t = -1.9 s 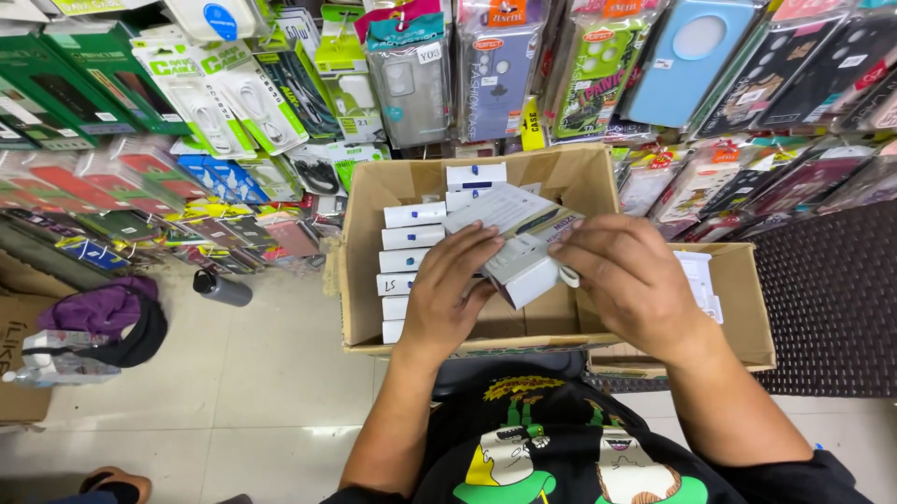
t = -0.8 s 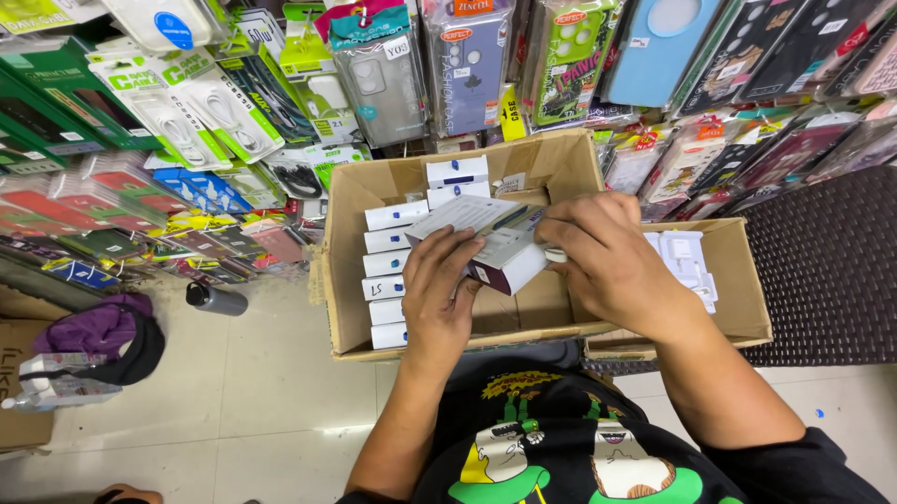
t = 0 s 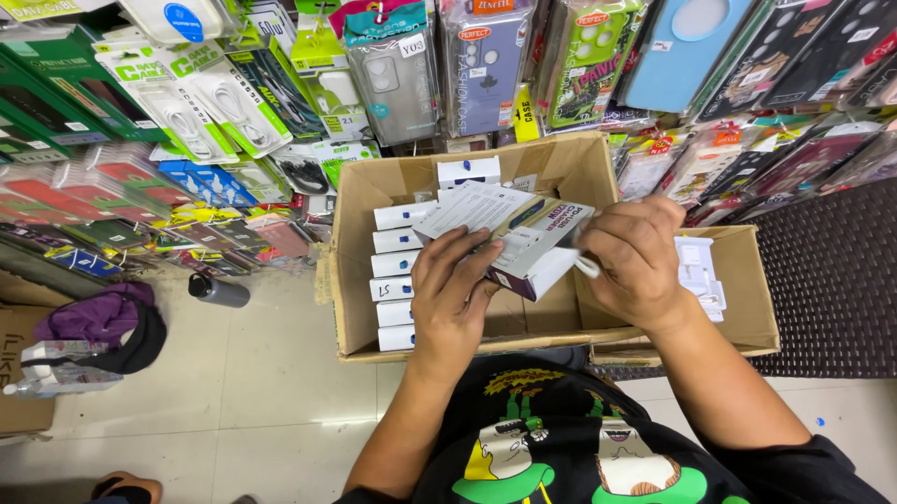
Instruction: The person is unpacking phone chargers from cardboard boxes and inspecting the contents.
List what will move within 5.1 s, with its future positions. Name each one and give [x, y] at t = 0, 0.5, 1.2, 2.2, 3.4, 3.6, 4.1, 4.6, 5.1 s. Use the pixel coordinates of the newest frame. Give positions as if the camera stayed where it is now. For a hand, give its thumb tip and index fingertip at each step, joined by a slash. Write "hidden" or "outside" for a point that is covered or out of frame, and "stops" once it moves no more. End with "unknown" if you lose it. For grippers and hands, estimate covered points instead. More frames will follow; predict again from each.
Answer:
white and purple charger box: [507, 235] [510, 239] [513, 245] [549, 331] [570, 325] [559, 331] [545, 352] [599, 295] [743, 229]
white tray with charger and cable: hidden hidden hidden [623, 239] [624, 229] [607, 228] [635, 214] [707, 252] [778, 274]
left hand: [495, 283]/[496, 243] [490, 274]/[479, 232] [502, 280]/[507, 239] [542, 298]/[551, 241] [566, 291]/[569, 242] [558, 287]/[556, 235] [548, 308]/[557, 261] [579, 249]/[572, 220] [745, 213]/[734, 181]
right hand: [591, 240]/[577, 233] [584, 254]/[602, 254] [579, 269]/[585, 248] [629, 221]/[626, 232] [707, 206]/[632, 197] [644, 235]/[619, 207] [688, 174]/[674, 159] [754, 191]/[746, 168] [806, 202]/[826, 174]

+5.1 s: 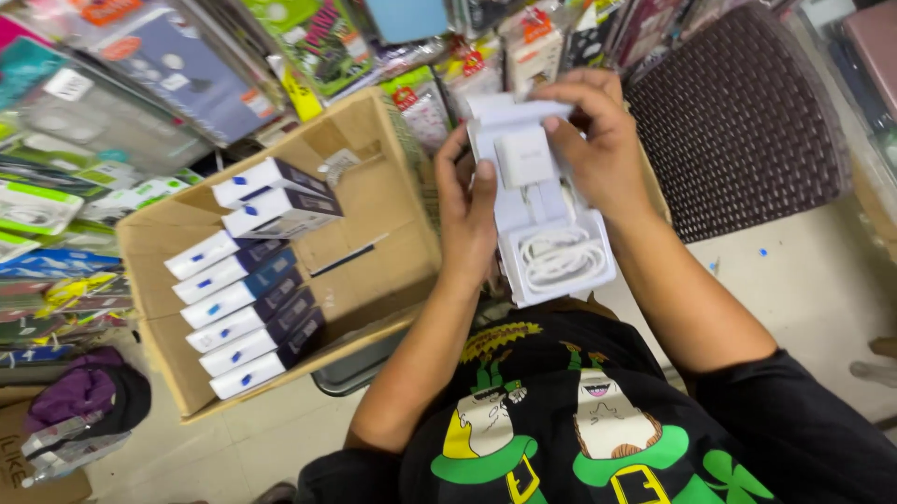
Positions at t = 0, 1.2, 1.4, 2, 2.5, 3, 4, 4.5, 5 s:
white and purple charger box: [491, 175] [684, 58] [680, 88] [630, 120] [639, 116] [521, 148] hidden hidden hidden
white tray with charger and cable: [541, 210] [701, 115] [698, 137] [651, 159] [666, 157] [553, 189] [498, 212] stops
left hand: [478, 161]/[468, 126] [623, 144]/[591, 122] [582, 170]/[565, 160] [570, 204]/[559, 196] [552, 211]/[546, 203] [516, 211]/[508, 210] [501, 239]/[476, 217] [503, 234]/[476, 225] [500, 232]/[473, 228]
right hand: [548, 122]/[545, 89] [697, 146]/[708, 86] [699, 163]/[707, 112] [653, 174]/[662, 136] [673, 173]/[676, 139] [560, 206]/[550, 166] [515, 216]/[516, 196] [516, 221]/[522, 195] [522, 217]/[527, 193]

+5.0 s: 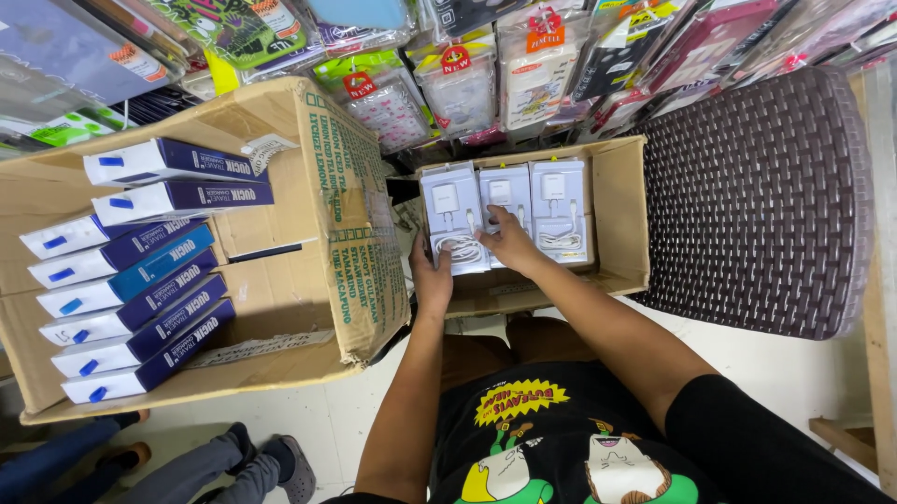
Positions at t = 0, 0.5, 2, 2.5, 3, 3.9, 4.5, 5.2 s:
white tray with charger and cable: [454, 221] [440, 207] stops
white and navy charger box: [182, 199] [182, 199] [241, 243] [258, 243] [236, 235] [278, 260] [294, 294] [441, 241]
white tray with charger and cable: hidden hidden hidden hidden hidden [146, 309] [292, 189] [528, 212]
left hand: [448, 245]/[421, 232] [496, 308]/[499, 267] [105, 319]/[49, 283] [140, 300]/[85, 262] [131, 285]/[95, 253] [157, 336]/[127, 280] [134, 343]/[154, 264] [371, 263]/[358, 193]
right hand: [476, 233]/[491, 205] [502, 182]/[505, 154] [143, 311]/[63, 308] [143, 315]/[94, 341] [107, 317]/[87, 291] [186, 316]/[204, 316] [303, 207]/[297, 169] [564, 170]/[566, 131]

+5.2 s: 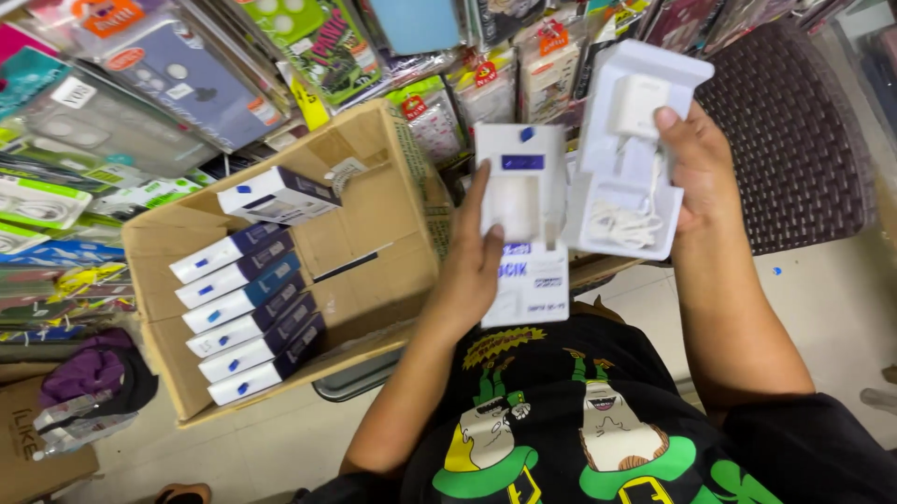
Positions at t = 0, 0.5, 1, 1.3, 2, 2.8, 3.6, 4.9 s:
white and navy charger box: [523, 227] [568, 104] [566, 139] [549, 150] [541, 151] hidden hidden hidden
white tray with charger and cable: [635, 154] [600, 182] [582, 194] [564, 202] [557, 202] [493, 200] stops
white and navy charger box: [278, 197] [278, 197] [278, 197] [278, 197] [278, 197] [278, 197] [258, 199] [282, 267]
left hand: [500, 227]/[483, 168] [597, 168]/[532, 131] [496, 230]/[474, 220] [504, 235]/[487, 212] [503, 221]/[476, 211] [277, 308]/[277, 310] [69, 341]/[45, 313] [236, 288]/[214, 253]
right hand: [659, 114]/[647, 89] [618, 168]/[625, 114] [583, 199]/[591, 154] [561, 208]/[582, 170] [566, 205]/[585, 170] [394, 180]/[380, 153] [254, 209]/[231, 180] [263, 241]/[251, 243]

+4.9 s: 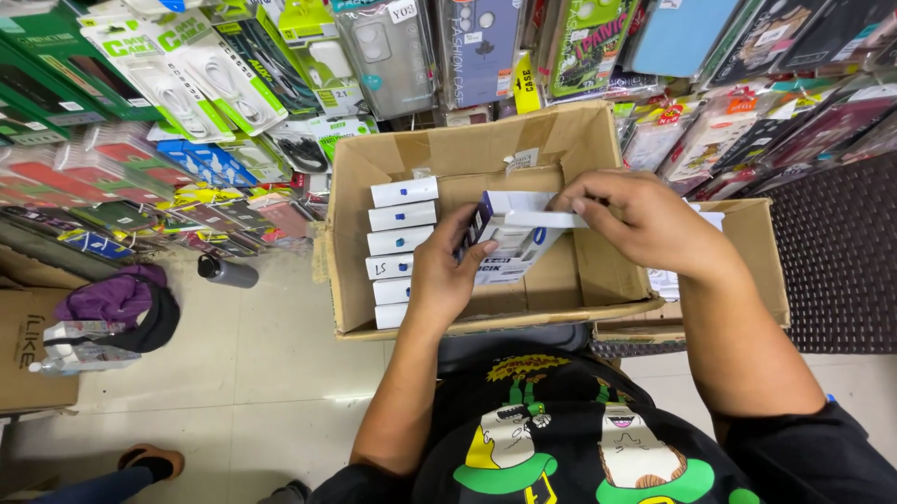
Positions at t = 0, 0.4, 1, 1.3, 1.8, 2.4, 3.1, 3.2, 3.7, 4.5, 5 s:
white and navy charger box: [510, 238] [509, 236] [492, 247] [503, 242] [517, 249] [517, 256] [514, 248] [532, 251] [634, 169] [789, 118] [733, 192]
white tray with charger and cable: hidden hidden hidden [584, 232] [620, 182] [661, 145] [668, 188] [646, 225] [722, 245] outside [785, 236]
left hand: [495, 244]/[481, 207] [496, 248]/[485, 213] [489, 260]/[500, 219] [490, 256]/[498, 213] [497, 239]/[496, 202] [495, 239]/[496, 199] [495, 220]/[482, 180] [519, 223]/[506, 187] [651, 226]/[626, 185] [843, 188]/[789, 145] [727, 262]/[719, 234]
right hand: [575, 208]/[562, 206] [559, 251]/[534, 202] [558, 271]/[552, 239] [614, 221]/[610, 236] [755, 172]/[681, 131] [710, 138]/[683, 110] [719, 138]/[684, 122] [676, 166]/[658, 144] [730, 192]/[746, 169] outside/[882, 163] [785, 239]/[782, 216]

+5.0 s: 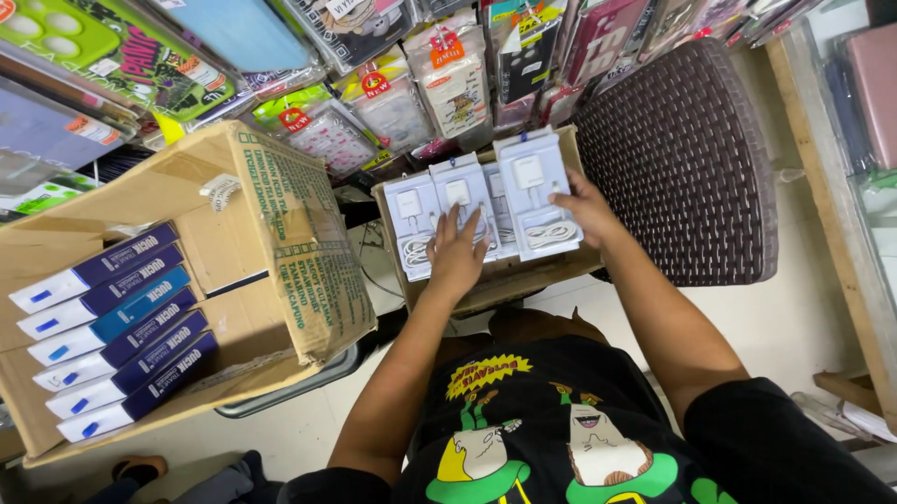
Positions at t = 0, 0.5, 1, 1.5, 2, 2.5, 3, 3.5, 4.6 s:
white and navy charger box: [524, 140] [508, 150] [508, 152] hidden hidden hidden hidden hidden hidden
white tray with charger and cable: [538, 200] [522, 204] [521, 203] [511, 197] stops
white and navy charger box: [92, 269] [92, 269] [92, 269] [92, 269] [92, 269] [92, 269] [69, 257] [89, 292] [170, 311]
left hand: [488, 242]/[478, 211] [446, 273]/[479, 236] [454, 267]/[479, 233] [472, 264]/[468, 227] [384, 283]/[375, 272] outside outside outside [38, 356]/[52, 322]
right hand: [549, 199]/[555, 167] [531, 199]/[537, 171] [529, 195]/[536, 176] [544, 182]/[548, 177] [446, 180]/[437, 171] [30, 334]/outside [59, 280]/outside outside [52, 292]/[72, 262]

